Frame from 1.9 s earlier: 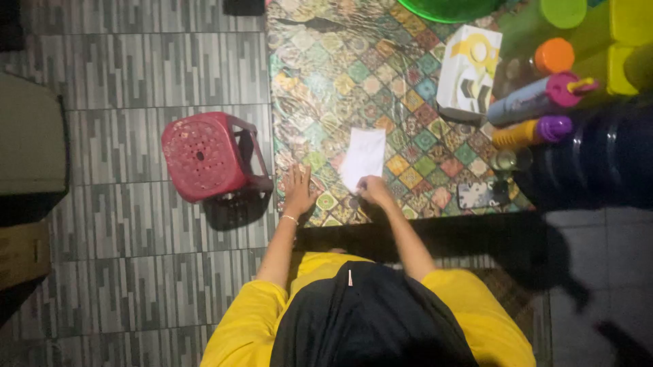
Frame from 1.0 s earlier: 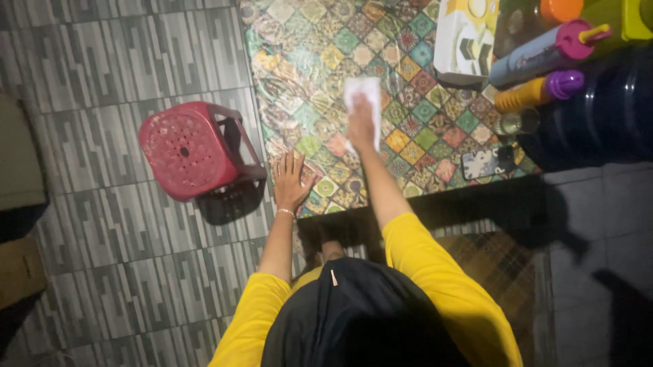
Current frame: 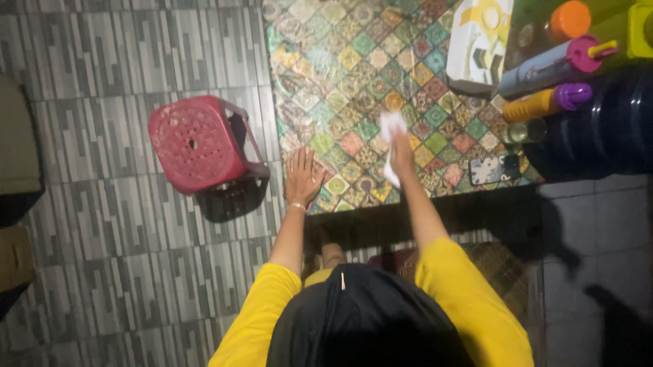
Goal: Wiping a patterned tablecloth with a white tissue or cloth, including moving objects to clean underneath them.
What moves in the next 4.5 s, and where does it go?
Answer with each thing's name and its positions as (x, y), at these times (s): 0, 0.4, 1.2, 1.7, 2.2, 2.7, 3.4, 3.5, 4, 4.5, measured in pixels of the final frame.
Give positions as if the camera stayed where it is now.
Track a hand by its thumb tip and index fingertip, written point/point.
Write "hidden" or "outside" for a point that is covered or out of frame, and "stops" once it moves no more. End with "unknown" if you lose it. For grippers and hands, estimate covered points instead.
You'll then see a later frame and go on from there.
white tissue: (394, 143) (338, 161) (389, 167) (382, 122) (389, 88) (386, 106) (372, 105) (360, 94) (372, 138) (326, 151)
right hand: (393, 141)/(389, 127) (339, 174)/(325, 156) (388, 172)/(385, 156) (382, 134)/(369, 117) (384, 84)/(384, 75) (387, 120)/(378, 98) (379, 124)/(376, 106) (361, 104)/(363, 89) (376, 157)/(371, 140) (330, 179)/(322, 159)

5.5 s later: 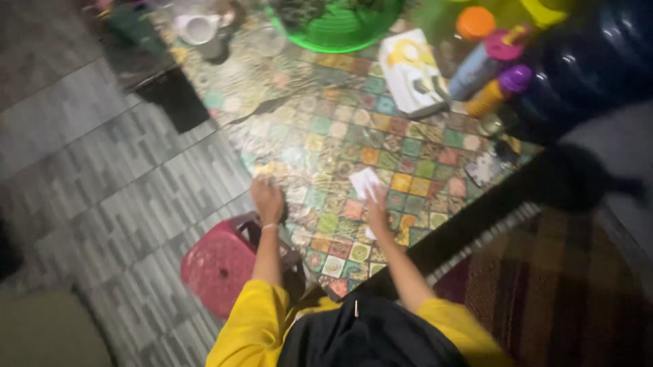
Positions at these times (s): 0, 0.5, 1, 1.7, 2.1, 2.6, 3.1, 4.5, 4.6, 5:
white tissue: (368, 192) (355, 190) (372, 175) (378, 172) (373, 173) (373, 172) (377, 152) (343, 162) (366, 166) (323, 163)
left hand: (276, 185)/(263, 176) (301, 177)/(292, 167) (341, 156)/(341, 142) (345, 153)/(344, 140) (344, 157)/(342, 140) (345, 158)/(341, 139) (348, 136)/(352, 122) (338, 116)/(340, 106) stops
right hand: (369, 207)/(364, 190) (348, 205)/(347, 192) (374, 187)/(372, 170) (375, 185)/(375, 168) (374, 185)/(370, 169) (375, 182)/(371, 166) (370, 165)/(375, 149) (351, 184)/(337, 163) (371, 176)/(372, 162) (326, 183)/(314, 163)

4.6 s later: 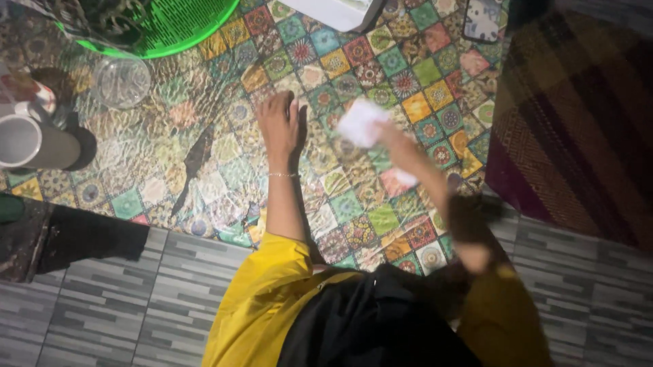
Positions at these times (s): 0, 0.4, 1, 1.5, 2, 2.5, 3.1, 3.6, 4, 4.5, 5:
white tissue: (368, 129) (323, 169) (337, 165) (370, 90) (398, 104) (364, 137) (348, 164) (343, 152) (371, 112) (360, 140) (375, 68)
left hand: (294, 102)/(290, 93) (290, 101)/(284, 92) (303, 106)/(300, 100) (323, 117)/(318, 103) (325, 122)/(319, 103) (386, 160)/(375, 138) (372, 195)/(355, 172) (355, 186)/(352, 161) (382, 141)/(390, 124) (313, 120)/(313, 98) (285, 100)/(284, 86)
right hand: (383, 135)/(370, 120) (344, 186)/(313, 176) (362, 181)/(328, 173) (361, 116)/(355, 86) (395, 122)/(389, 95) (409, 89)/(391, 83) (374, 134)/(374, 117) (419, 140)/(423, 122) (433, 128)/(436, 115) (375, 145)/(377, 124) (362, 75)/(366, 52)

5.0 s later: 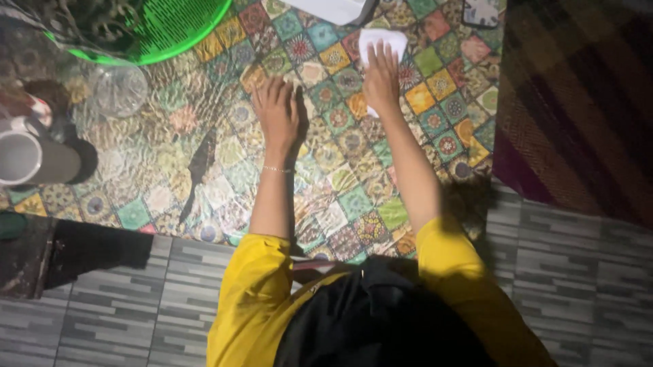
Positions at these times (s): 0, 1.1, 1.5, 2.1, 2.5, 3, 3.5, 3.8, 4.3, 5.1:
white tissue: (382, 59) (367, 97) (379, 95) (411, 71) (329, 92) (308, 53) (444, 41) (449, 36) outside outside
white and yellow tissue box: (332, 8) (332, 8) (332, 8) (332, 8) (332, 8) (332, 8) (332, 8) outside outside outside
left hand: (293, 97)/(291, 83) (286, 97)/(284, 83) (288, 93)/(285, 82) (291, 95)/(290, 86) (285, 89)/(283, 80) (289, 88)/(287, 77) (351, 24)/outside (327, 5)/outside (297, 13)/outside (285, 13)/outside
right hand: (368, 68)/(372, 43) (367, 113)/(361, 87) (376, 111)/(372, 84) (409, 80)/(402, 62) (340, 111)/(317, 96) (313, 66)/(301, 42) (442, 56)/(440, 28) (440, 52)/(441, 24) (357, 17)/outside (339, 10)/outside

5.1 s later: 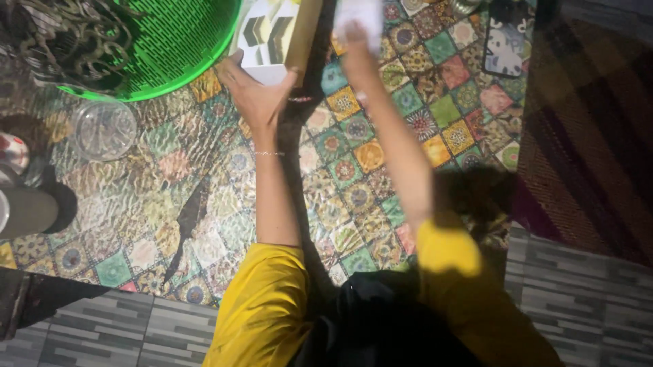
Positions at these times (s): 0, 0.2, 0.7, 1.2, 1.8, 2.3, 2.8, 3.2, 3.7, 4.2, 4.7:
white tissue: (358, 29) (352, 46) (340, 82) (369, 113) (387, 77) (383, 88) (442, 138) (493, 152) (468, 165) (436, 184) (456, 259)
white and yellow tissue box: (276, 29) (262, 25) (287, 37) (326, 58) (310, 23) (305, 20) (305, 20) (305, 20) (305, 20) hidden hidden
left hand: (292, 69)/(235, 51) (272, 65)/(215, 47) (288, 78)/(234, 45) (304, 99)/(270, 52) (306, 71)/(281, 42) (318, 86)/(308, 48) (334, 67)/(322, 33) (374, 204)/(367, 175) (342, 215)/(334, 192) (341, 211)/(334, 190) (339, 208)/(332, 188)
right hand: (349, 52)/(344, 27) (282, 69)/(281, 56) (332, 98)/(326, 92) (382, 128)/(373, 110) (385, 96)/(378, 69) (398, 89)/(392, 77) (425, 158)/(431, 135) (465, 159)/(482, 136) (453, 180)/(460, 153) (427, 204)/(432, 175) (448, 277)/(457, 247)

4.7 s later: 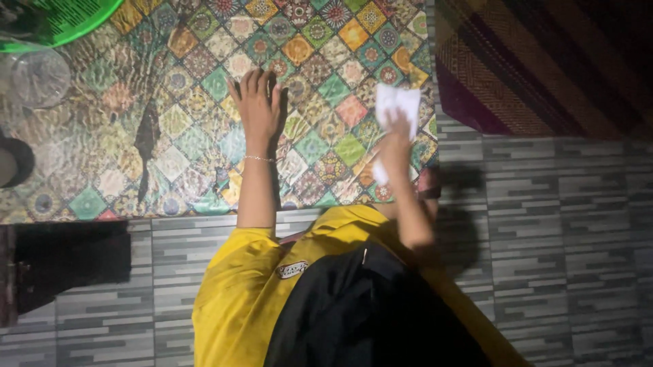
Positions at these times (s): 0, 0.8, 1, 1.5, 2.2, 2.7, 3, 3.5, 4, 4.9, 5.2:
white tissue: (396, 118) (380, 85) (326, 123) (309, 124) (293, 152) (277, 156) (288, 119) (298, 121) (268, 117) (259, 78) (242, 160)
left hand: (278, 86)/(268, 69) (260, 82)/(255, 72) (251, 80)/(249, 72) (243, 78)/(241, 73) (185, 146)/(167, 135) (187, 142)/(171, 133) (191, 142)/(175, 133) (191, 142)/(177, 135) (190, 140)/(177, 133) (187, 138)/(159, 127) (176, 142)/(155, 128)
right hand: (394, 138)/(394, 105) (371, 110)/(365, 80) (345, 147)/(320, 130) (327, 150)/(303, 127) (310, 168)/(286, 156) (304, 174)/(275, 168) (303, 136)/(271, 121) (313, 131)/(291, 118) (283, 125)/(261, 112) (270, 94)/(239, 74) (267, 177)/(235, 165)

